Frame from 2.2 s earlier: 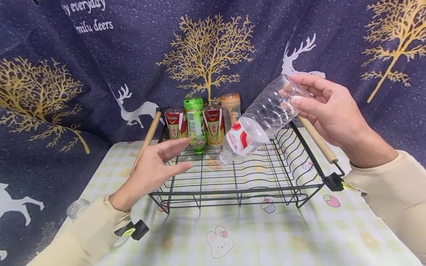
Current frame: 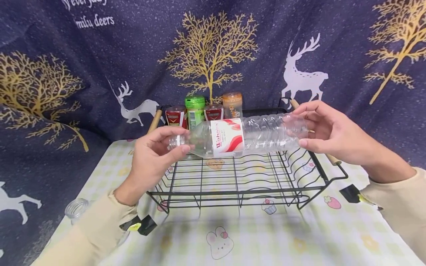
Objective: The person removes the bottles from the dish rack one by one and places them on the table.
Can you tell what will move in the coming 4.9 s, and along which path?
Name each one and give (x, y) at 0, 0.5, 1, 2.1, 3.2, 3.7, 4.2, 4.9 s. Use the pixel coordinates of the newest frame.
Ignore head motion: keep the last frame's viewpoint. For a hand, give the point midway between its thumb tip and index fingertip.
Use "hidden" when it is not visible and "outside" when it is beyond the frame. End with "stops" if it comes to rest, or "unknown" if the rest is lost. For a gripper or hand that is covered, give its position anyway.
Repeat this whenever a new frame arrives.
clear water bottle with red and white label: (243, 136) (231, 139) (208, 144) (173, 170) (157, 194) (147, 206) (140, 214) (140, 224)
left hand: (186, 140) (177, 127) (158, 115) (142, 122) (136, 156) (129, 176) (123, 188) (121, 201)
right hand: (296, 130) (288, 143) (297, 137) (318, 134) stops

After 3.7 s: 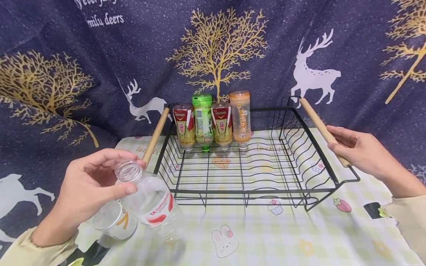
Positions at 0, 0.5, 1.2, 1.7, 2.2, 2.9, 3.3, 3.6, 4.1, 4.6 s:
clear water bottle with red and white label: (153, 203) (146, 211) (146, 220) stops
left hand: (135, 174) (130, 185) (128, 197) (129, 198) (130, 199) (132, 202) (132, 203) (132, 204) stops

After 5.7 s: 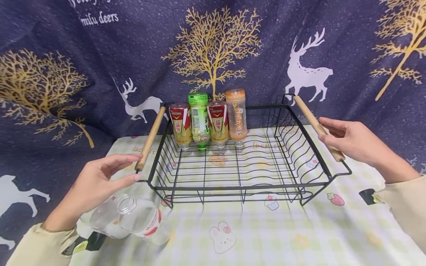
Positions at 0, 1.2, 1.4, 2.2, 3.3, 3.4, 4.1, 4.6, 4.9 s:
left hand: (137, 169) (143, 161) stops
right hand: (318, 127) (276, 100) (265, 97) (249, 89) (244, 88) (243, 89) (238, 91) (239, 91) (243, 92)

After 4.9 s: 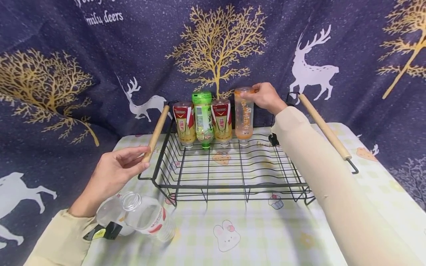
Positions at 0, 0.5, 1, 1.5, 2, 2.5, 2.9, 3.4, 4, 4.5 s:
clear bottle with orange label: (244, 115) (244, 115) (244, 112) (248, 108) (253, 105) (259, 103) (270, 104) (283, 108) (288, 115) (282, 123)
left hand: (148, 157) (147, 157) (147, 157) (147, 157) (147, 155) (147, 153) (148, 153) (148, 152) (147, 149) (156, 150)
right hand: (247, 90) (247, 90) (248, 85) (251, 77) (257, 73) (270, 69) (284, 69) (306, 77) (322, 93) (321, 95)

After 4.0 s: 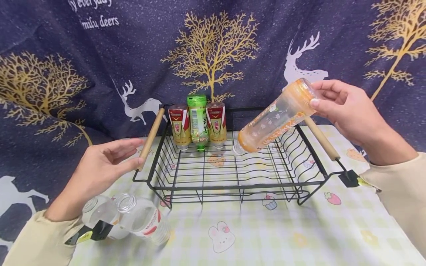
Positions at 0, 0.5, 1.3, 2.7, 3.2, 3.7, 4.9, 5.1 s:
clear bottle with orange label: (278, 117) (272, 125) (260, 133) (249, 142) (247, 145) (243, 151) (222, 182) (220, 183)
left hand: (142, 151) (151, 151) (169, 155) (183, 156) (186, 155) (183, 153) (181, 149) (182, 149)
right hand: (310, 96) (309, 98) (308, 120) (300, 131) (297, 134) (290, 143) (310, 126) (312, 126)

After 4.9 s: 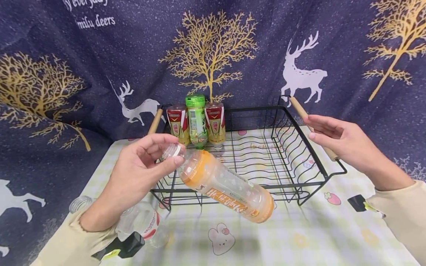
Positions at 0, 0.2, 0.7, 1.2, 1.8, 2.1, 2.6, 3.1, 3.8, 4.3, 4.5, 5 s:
clear bottle with orange label: (222, 185) (220, 185) (206, 196) (198, 197) (198, 204) (197, 208) (197, 215) (197, 218) stops
left hand: (180, 151) (180, 151) (182, 156) (184, 161) (189, 171) (191, 178) (193, 188) (195, 195) (195, 197) (196, 200) stops
right hand: (309, 126) (311, 126) (316, 129) (318, 131) stops

